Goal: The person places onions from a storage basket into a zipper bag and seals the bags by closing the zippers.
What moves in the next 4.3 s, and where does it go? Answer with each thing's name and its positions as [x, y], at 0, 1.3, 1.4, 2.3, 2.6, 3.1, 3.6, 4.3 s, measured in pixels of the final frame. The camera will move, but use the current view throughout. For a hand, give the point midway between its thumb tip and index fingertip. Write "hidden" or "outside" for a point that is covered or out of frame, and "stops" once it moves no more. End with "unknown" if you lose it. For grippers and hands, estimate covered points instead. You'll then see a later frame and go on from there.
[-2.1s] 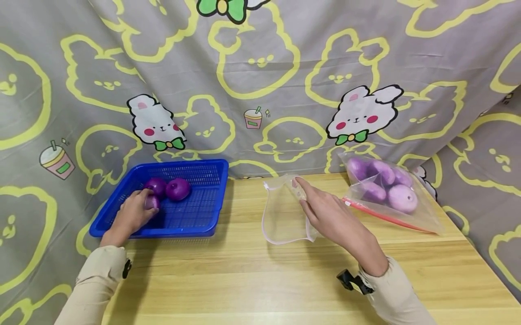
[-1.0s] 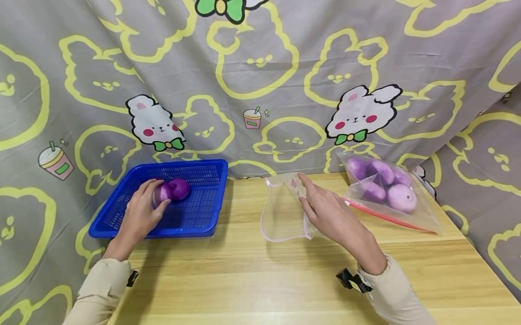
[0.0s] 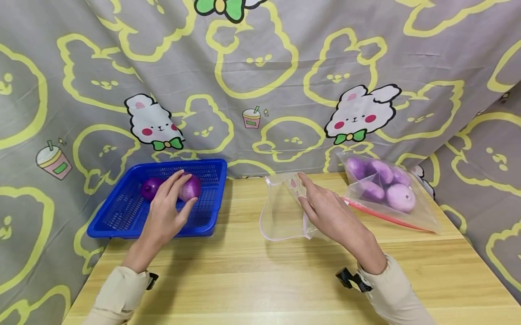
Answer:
purple onion: [189, 188] [236, 199] [240, 201] [276, 216] [274, 219] [273, 213] [301, 197] [301, 197]
clear bag with pale pink zipper: [286, 209] [287, 208] [287, 208] [289, 204] [289, 204] [287, 205] [289, 205] [298, 199]
left hand: [192, 189] [239, 208] [244, 210] [282, 224] [280, 225] [278, 221] [278, 224] [275, 236]
right hand: [300, 186] [300, 186] [300, 186] [303, 185] [301, 186] [300, 189] [301, 188] [313, 188]

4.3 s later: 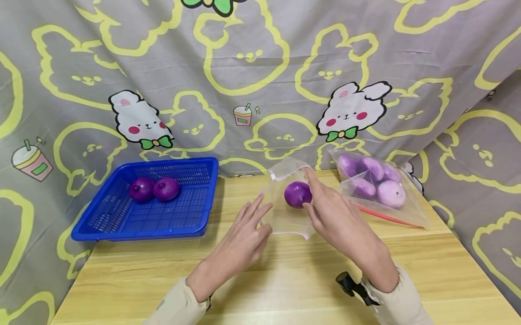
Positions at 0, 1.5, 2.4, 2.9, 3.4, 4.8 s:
left hand: [267, 236] [246, 220] [214, 196] [200, 188] [181, 184] [171, 196]
right hand: [305, 187] [294, 188] stops

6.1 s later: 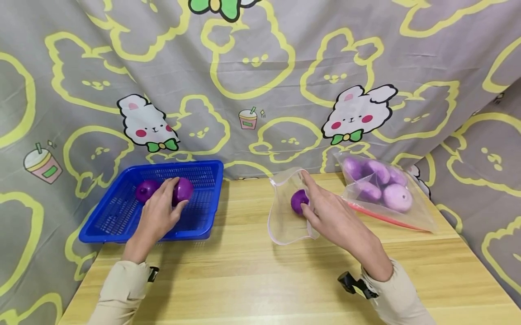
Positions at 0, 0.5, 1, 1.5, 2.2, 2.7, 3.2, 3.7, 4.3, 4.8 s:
purple onion: [182, 190] [193, 191] [206, 195] [227, 196] [262, 208] [276, 216] [277, 216] [287, 210] stops
clear bag with pale pink zipper: [292, 207] [292, 207] [292, 207] [293, 207] [293, 207] [287, 205] [289, 203] [282, 204] [279, 205] [277, 205]
left hand: [181, 190] [193, 192] [208, 195] [230, 198] [267, 214] [280, 222] [282, 221] [280, 220] [264, 216] [250, 206]
right hand: [303, 188] [303, 188] [303, 188] [303, 188] [304, 188] [293, 190] [298, 190] [290, 188] stops

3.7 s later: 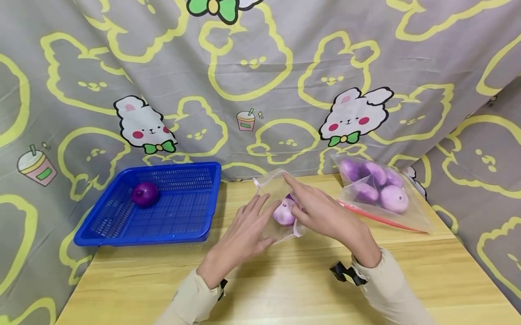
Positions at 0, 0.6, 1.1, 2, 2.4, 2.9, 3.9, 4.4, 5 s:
purple onion: [146, 194] [146, 194] [146, 194] [146, 194] [146, 194] [149, 191] [153, 201] [166, 183] [186, 184]
left hand: [278, 222] [263, 218] [248, 207] [172, 195] [160, 197] [143, 191] [154, 201] [165, 186] [186, 192]
right hand: [288, 189] [289, 191] [289, 192] [290, 190] [290, 191] [291, 191] [295, 190] stops

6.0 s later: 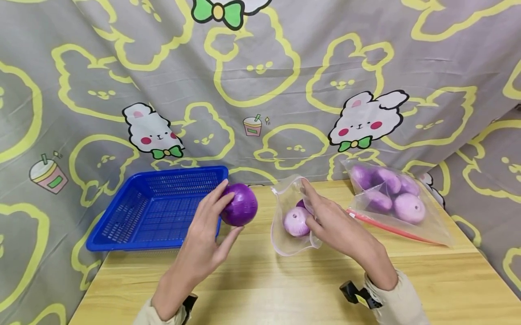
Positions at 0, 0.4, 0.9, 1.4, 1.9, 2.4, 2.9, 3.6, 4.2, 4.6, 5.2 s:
purple onion: [238, 205] [273, 218] [298, 216] [323, 249] stops
clear bag with pale pink zipper: [293, 217] [294, 217] [296, 216] [296, 216] [298, 218] [302, 222] [311, 219] [310, 208] [306, 218] stops
left hand: [238, 212] [273, 223] [292, 221] [282, 207] [273, 204] [273, 204] [267, 197] [255, 194] [246, 189] [246, 197] [257, 206]
right hand: [306, 197] [305, 197] [305, 199] [306, 199] [311, 196] [309, 213] [350, 246] [362, 189] [367, 183] [358, 183] [261, 207]

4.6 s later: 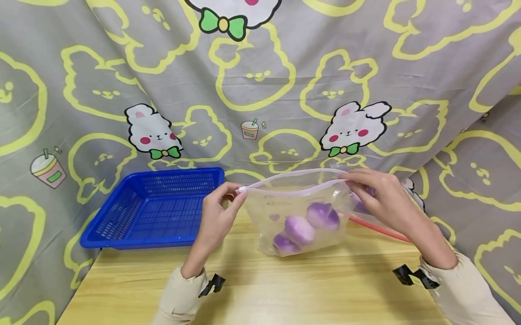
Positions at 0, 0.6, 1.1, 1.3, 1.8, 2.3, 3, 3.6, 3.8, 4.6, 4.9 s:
clear bag with pale pink zipper: [297, 212] [300, 213] [299, 213] [299, 215] [296, 214] [290, 214] [290, 215] [286, 217] [286, 218] stops
left hand: [246, 192] [256, 201] [254, 202] [254, 203] [251, 202] [247, 202] [247, 201] [244, 199] [244, 199] [242, 198] [239, 197]
right hand: [347, 180] [261, 199] [258, 200] [258, 202] [268, 200] [272, 197] [286, 194] [294, 193] [297, 192] [313, 190] [319, 189]

